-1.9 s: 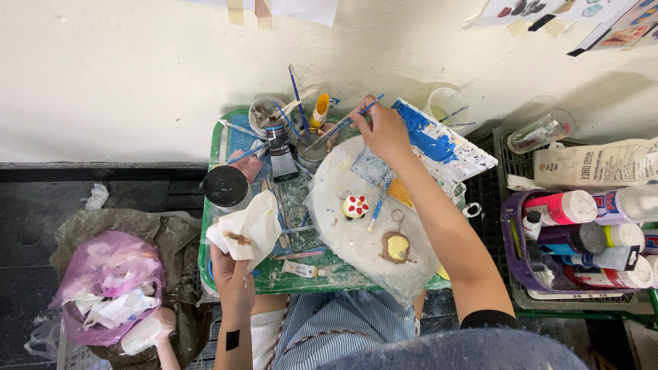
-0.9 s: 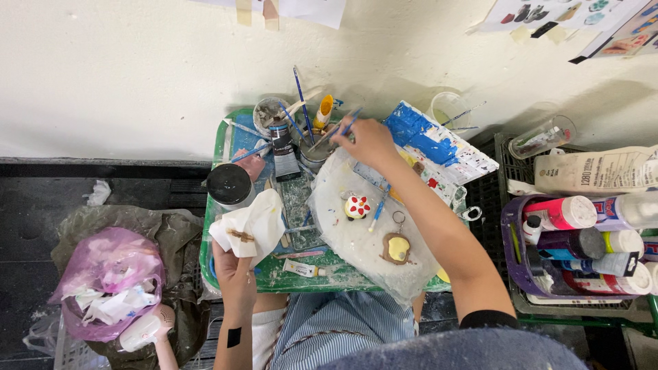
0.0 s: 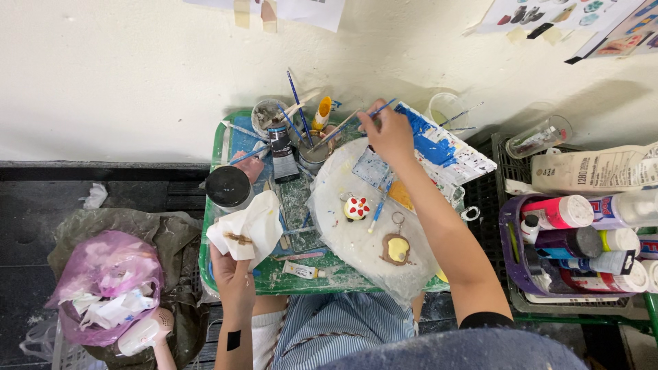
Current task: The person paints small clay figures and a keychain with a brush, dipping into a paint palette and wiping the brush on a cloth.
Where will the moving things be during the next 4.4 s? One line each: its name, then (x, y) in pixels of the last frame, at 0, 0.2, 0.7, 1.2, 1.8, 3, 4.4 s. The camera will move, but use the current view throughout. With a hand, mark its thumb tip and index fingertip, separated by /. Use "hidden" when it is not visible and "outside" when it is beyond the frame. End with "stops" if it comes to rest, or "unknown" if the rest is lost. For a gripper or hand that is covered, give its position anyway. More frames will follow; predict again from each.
blue-handled paintbrush: (360, 121) (343, 133) (349, 127) (354, 126) (355, 127) (357, 184) (392, 257)
paint-stained white tissue: (248, 228) (248, 228) (248, 230) (249, 229) (250, 229) (262, 226) (280, 230)
left hand: (248, 248)/(226, 225) (249, 249)/(225, 225) (247, 248)/(225, 226) (248, 248)/(227, 226) (249, 248)/(226, 225) (262, 245)/(243, 222) (288, 253)/(267, 225)
right hand: (358, 116)/(367, 119) (341, 133)/(347, 133) (354, 124)/(356, 123) (356, 119)/(358, 123) (355, 128)/(358, 124) (356, 187)/(360, 187) (402, 256)/(405, 255)

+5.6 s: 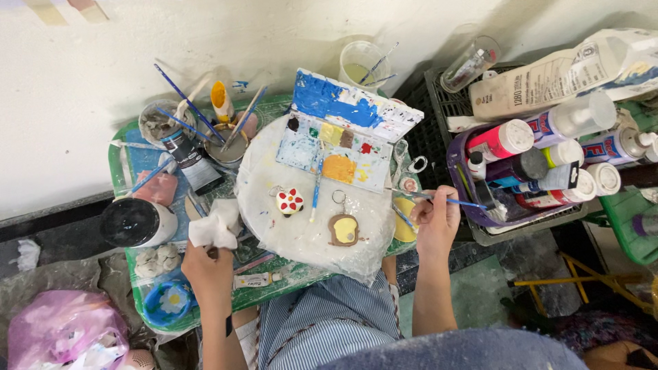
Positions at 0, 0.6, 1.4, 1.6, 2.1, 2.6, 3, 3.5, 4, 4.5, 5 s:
blue-handled paintbrush: (436, 198) (411, 148) (365, 126) (364, 129) (406, 195) (404, 222) (409, 232) (397, 218) (392, 217) (407, 211) (390, 217)
paint-stained white tissue: (215, 225) (244, 257) (207, 225) (219, 222) stops
left hand: (220, 242)/(209, 228) (232, 275)/(191, 241) (215, 251)/(206, 248) (216, 237)/(201, 225) (205, 246)/(194, 225) (266, 259)/(253, 245) (273, 262)/(262, 246) stops
right hand: (443, 192)/(437, 194) (386, 144)/(391, 144) (347, 126)/(352, 126) (346, 126)/(351, 125) (386, 191)/(379, 197) (378, 217)/(370, 222) (390, 226)/(378, 228) (377, 221)/(370, 229) (374, 223)/(368, 231) (393, 211)/(385, 218) (372, 223)/(366, 230)

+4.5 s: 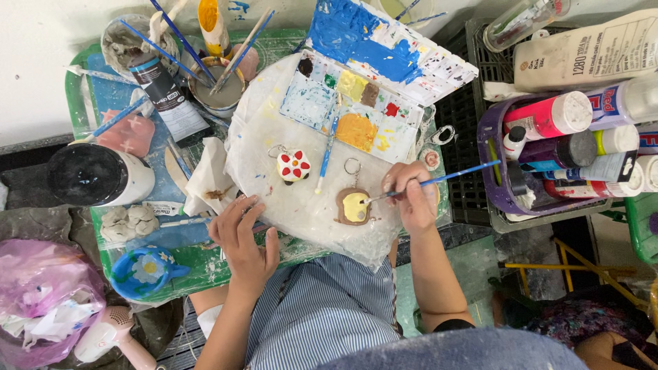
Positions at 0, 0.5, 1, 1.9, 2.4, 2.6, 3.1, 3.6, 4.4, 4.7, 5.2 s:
blue-handled paintbrush: (430, 182) (409, 186) (406, 184) (431, 238) (417, 249) (413, 253) (407, 259) (407, 259) (411, 259) stops
right hand: (414, 180)/(402, 187) (387, 192)/(378, 198) (385, 190)/(377, 196) (406, 223)/(404, 219) (387, 231)/(387, 229) (383, 233)/(383, 231) (378, 235)/(378, 234) (378, 237)/(378, 235) (383, 239)/(382, 236) stops

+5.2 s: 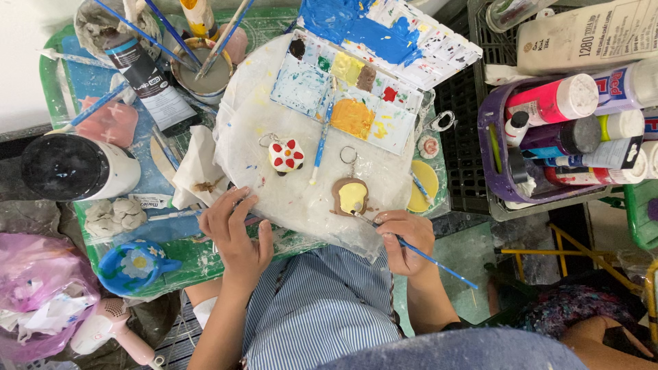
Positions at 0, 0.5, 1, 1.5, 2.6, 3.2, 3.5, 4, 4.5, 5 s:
blue-handled paintbrush: (415, 250) (417, 248) (419, 247) (427, 245) (425, 229) (419, 233) (393, 245) (376, 228) (413, 220) (408, 227)
paint-stained white tissue: (198, 171) (198, 171) (198, 171) (198, 171) (198, 171) (198, 171) (198, 171) (181, 205) (204, 216) (207, 215)
left hand: (267, 218)/(252, 200) (266, 218)/(251, 200) (267, 218)/(252, 200) (265, 218)/(251, 200) (265, 219)/(249, 200) (265, 219)/(251, 200) (212, 206)/(183, 190) (194, 226)/(181, 220) (193, 241)/(187, 232) (197, 242)/(190, 233)
right hand: (385, 227)/(383, 227) (389, 227)/(386, 226) (391, 227)/(388, 226) (399, 226)/(396, 227) (408, 221)/(401, 219) (400, 227)/(396, 222) (371, 235)/(366, 227) (368, 223)/(360, 220) (401, 212)/(401, 214) (398, 215)/(397, 212)

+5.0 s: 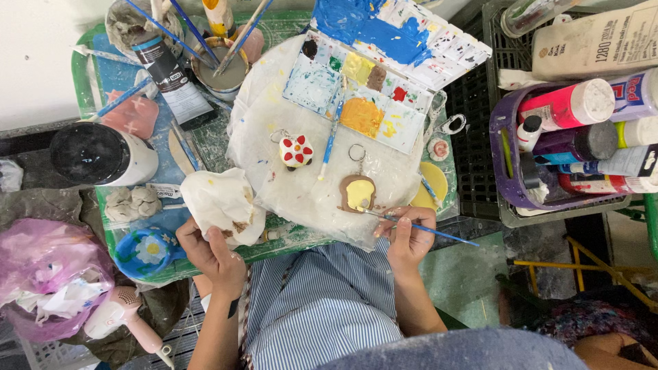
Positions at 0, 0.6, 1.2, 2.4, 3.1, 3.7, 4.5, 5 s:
blue-handled paintbrush: (417, 227) (419, 223) (421, 221) (438, 227) (420, 240) (422, 239) (444, 210) (434, 207)
right hand: (407, 215)/(407, 212) (408, 215)/(407, 213) (410, 216)/(409, 213) (424, 218)/(426, 215) (395, 225)/(403, 220) (399, 225)/(407, 219) (413, 204)/(411, 203) (398, 199)/(399, 199)

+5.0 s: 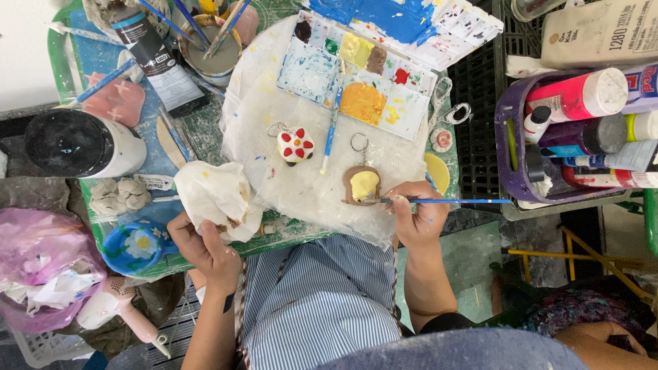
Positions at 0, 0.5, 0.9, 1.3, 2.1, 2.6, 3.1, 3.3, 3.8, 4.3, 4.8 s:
blue-handled paintbrush: (435, 201) (435, 201) (436, 200) (434, 213) (331, 243) (322, 259) (319, 280) (322, 280) (394, 257) (416, 227) (438, 213)
paint-stained white tissue: (217, 198) (217, 199) (218, 199) (214, 207) (265, 220) (268, 228) (265, 237) (267, 239) (203, 210) (217, 160) (217, 162)
left hand: (203, 225)/(199, 215) (203, 224)/(199, 215) (204, 224)/(200, 215) (198, 234)/(191, 226) (265, 256)/(257, 239) (256, 255)/(251, 233) (251, 249)/(248, 231) (253, 251)/(250, 232) (200, 226)/(173, 212) (218, 178)/(224, 170) (217, 174)/(180, 151)
right hand: (398, 193)/(398, 193) (399, 194)/(398, 195) (402, 192)/(400, 192) (414, 206)/(413, 202) (303, 243)/(309, 240) (288, 261)/(295, 254) (280, 279)/(288, 271) (285, 278)/(294, 271) (376, 245)/(386, 243) (415, 217)/(407, 230) (429, 203)/(423, 204)

